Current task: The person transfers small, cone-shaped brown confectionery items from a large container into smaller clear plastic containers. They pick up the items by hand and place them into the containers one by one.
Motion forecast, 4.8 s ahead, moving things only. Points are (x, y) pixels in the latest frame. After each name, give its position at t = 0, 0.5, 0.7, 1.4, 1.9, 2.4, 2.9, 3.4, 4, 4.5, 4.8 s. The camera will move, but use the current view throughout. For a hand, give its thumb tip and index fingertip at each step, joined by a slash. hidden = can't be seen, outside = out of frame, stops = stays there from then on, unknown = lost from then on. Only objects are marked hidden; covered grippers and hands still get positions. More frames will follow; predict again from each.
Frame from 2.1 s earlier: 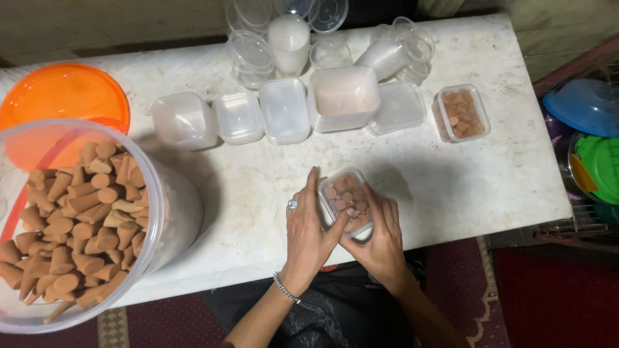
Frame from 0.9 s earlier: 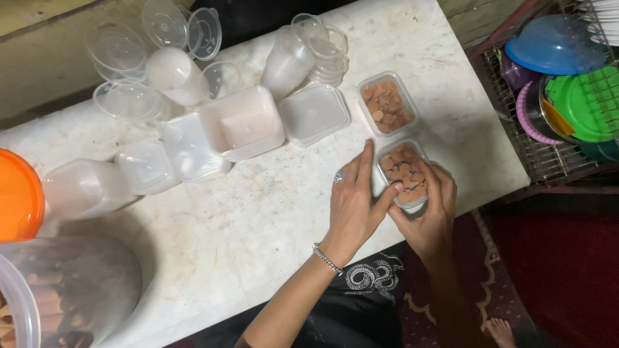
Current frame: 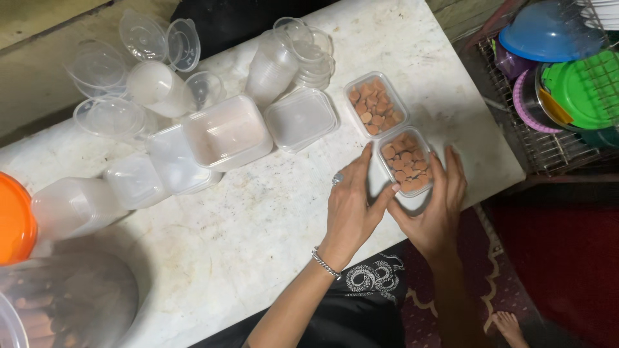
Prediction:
open clear rectangular plastic box: (226, 130) (226, 130) (226, 130) (226, 130) (219, 131) (218, 129) (196, 129) (171, 180) (210, 266) stops
left hand: (400, 186)/(369, 146) (278, 252)/(259, 222) (222, 270)/(207, 246) (168, 218)/(161, 215) (184, 152)/(165, 139) (183, 148)/(169, 126) (164, 140)/(145, 114) (111, 207)/(94, 181) (177, 283)/(170, 266) (179, 276)/(175, 261) (160, 294)/(144, 279)
right hand: (390, 194)/(430, 154) (309, 227)/(309, 222) (255, 229)/(254, 224) (222, 171)/(224, 169) (242, 124)/(247, 110) (243, 117)/(251, 118) (223, 109)/(231, 122) (211, 168)/(213, 167) (230, 254)/(235, 253) (232, 252)/(240, 252) (233, 251)/(241, 245)

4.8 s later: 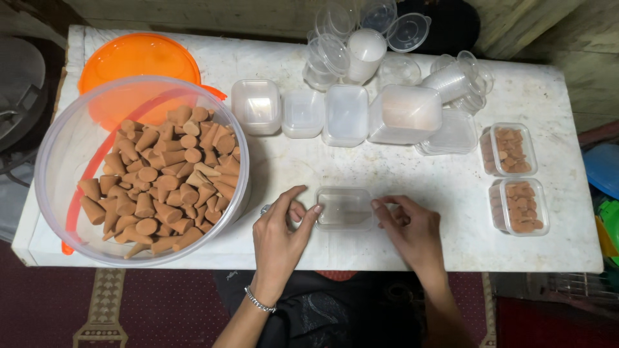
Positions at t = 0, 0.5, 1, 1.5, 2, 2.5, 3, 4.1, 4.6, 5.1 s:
small brown cone: hidden hidden hidden (197, 137) (196, 137) (180, 137) (222, 154) (330, 201) (333, 197) (331, 202)
small brown cone: hidden hidden hidden hidden hidden hidden (128, 152) (310, 208) (318, 197) (324, 201)
left hand: (318, 207)/(305, 189) (277, 283)/(270, 268) (129, 169)/(110, 146) (162, 159)/(148, 155) (140, 167)/(129, 163) (145, 170)/(152, 147) (135, 152)/(130, 150) (324, 213)/(319, 192) (314, 204)/(307, 189) (326, 202)/(320, 185)
right hand: (376, 205)/(377, 205) (341, 181)/(339, 178) (204, 134)/(198, 124) (200, 126)/(205, 115) (197, 130)/(211, 121) (189, 127)/(194, 124) (238, 146)/(234, 141) (325, 204)/(327, 197) (336, 199)/(332, 193) (336, 206)/(327, 200)

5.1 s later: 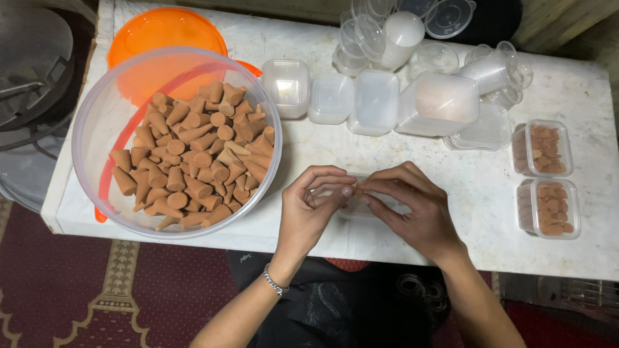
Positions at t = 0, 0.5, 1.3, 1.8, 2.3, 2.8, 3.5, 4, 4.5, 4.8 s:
small brown cone: (359, 189) (363, 186) (354, 179) stops
small brown cone: (350, 189) (347, 183) (347, 179) (345, 179) stops
small brown cone: hidden hidden hidden hidden hidden hidden hidden (184, 105) (157, 118) (152, 122)
left hand: (352, 189)/(347, 172) (343, 194)/(350, 183) (346, 175)/(344, 179) (345, 176)/(343, 178) (345, 189)/(346, 167) (331, 251)/(330, 245) (204, 113)/(168, 105) (181, 117)/(174, 93) (153, 130)/(163, 118) (149, 131)/(155, 113)
right hand: (363, 194)/(355, 187) (371, 193)/(370, 188) (360, 183)/(357, 180) (359, 181)/(356, 179) (363, 184)/(359, 175) (347, 181)/(345, 166) (234, 100)/(237, 89) (223, 80)/(241, 91) (225, 85)/(242, 94) (216, 106)/(206, 91)

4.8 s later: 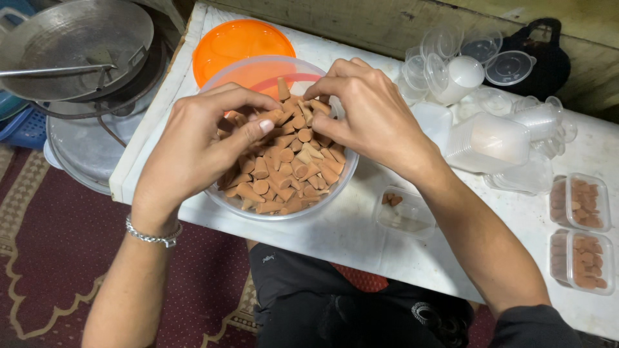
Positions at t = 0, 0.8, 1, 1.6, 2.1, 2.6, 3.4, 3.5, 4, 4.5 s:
small brown cone: (271, 116) (402, 207) (415, 211) (393, 200) (388, 199) (397, 201) (404, 203) stops
small brown cone: (318, 107) (433, 175) (442, 190) (414, 204) (411, 202) (418, 201) (430, 207) (428, 203) (419, 206) (416, 205)
left hand: (273, 123)/(277, 109) (434, 217)/(432, 202) (444, 219)/(443, 204) (408, 208)/(409, 200) (399, 209)/(404, 194) (401, 209)/(408, 201) (403, 215)/(406, 182) (402, 234)/(404, 182) (397, 237)/(403, 186) (397, 237)/(403, 186)
right hand: (318, 112)/(307, 98) (436, 183)/(435, 167) (448, 199)/(450, 182) (420, 212)/(418, 205) (417, 209)/(413, 202) (419, 214)/(417, 202) (428, 214)/(429, 204) (431, 211)/(428, 201) (424, 216)/(419, 212) (419, 213)/(422, 209)

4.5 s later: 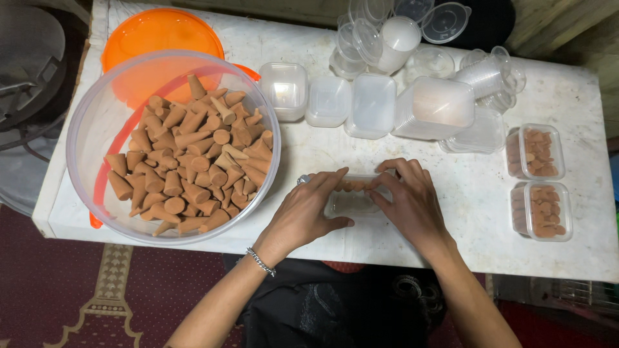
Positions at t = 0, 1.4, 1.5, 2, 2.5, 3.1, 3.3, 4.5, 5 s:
left hand: (346, 225)/(346, 170) (225, 288)/(214, 261) (193, 262)/(176, 241) (151, 163)/(152, 149) (173, 139)/(174, 150) (185, 143)/(177, 144) (171, 134)/(180, 124) (153, 135)/(151, 134) (209, 118)/(189, 131)
right hand: (372, 193)/(375, 189) (330, 174)/(331, 167) (313, 169)/(314, 161) (249, 132)/(249, 127) (196, 102)/(197, 100) (211, 113)/(204, 121) (228, 132)/(207, 129) (215, 125)/(203, 104) (216, 89)/(204, 100)

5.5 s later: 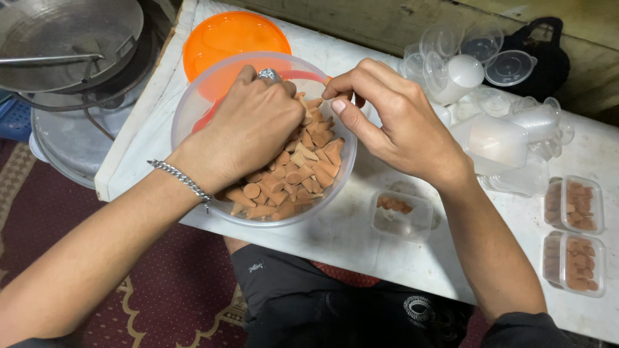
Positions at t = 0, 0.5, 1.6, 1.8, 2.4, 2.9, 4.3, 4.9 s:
small brown cone: (334, 98) (376, 111) (388, 209) (382, 212) (396, 211) stops
small brown cone: hidden (294, 127) (378, 228) (369, 214) (387, 207) (392, 208) (384, 210) (384, 210)
left hand: (292, 118)/(279, 117) (280, 137)/(288, 119) (384, 239)/(383, 224) (376, 223)/(375, 194) (390, 213)/(388, 199) (402, 223)/(407, 202) (389, 266)/(388, 244) (266, 191)/(252, 167)
right hand: (336, 101)/(329, 100) (390, 129)/(384, 113) (397, 216)/(395, 211) (394, 217)/(390, 210) (418, 212)/(413, 204) (415, 217)/(410, 206) (424, 209)/(420, 197) (361, 153)/(362, 140)

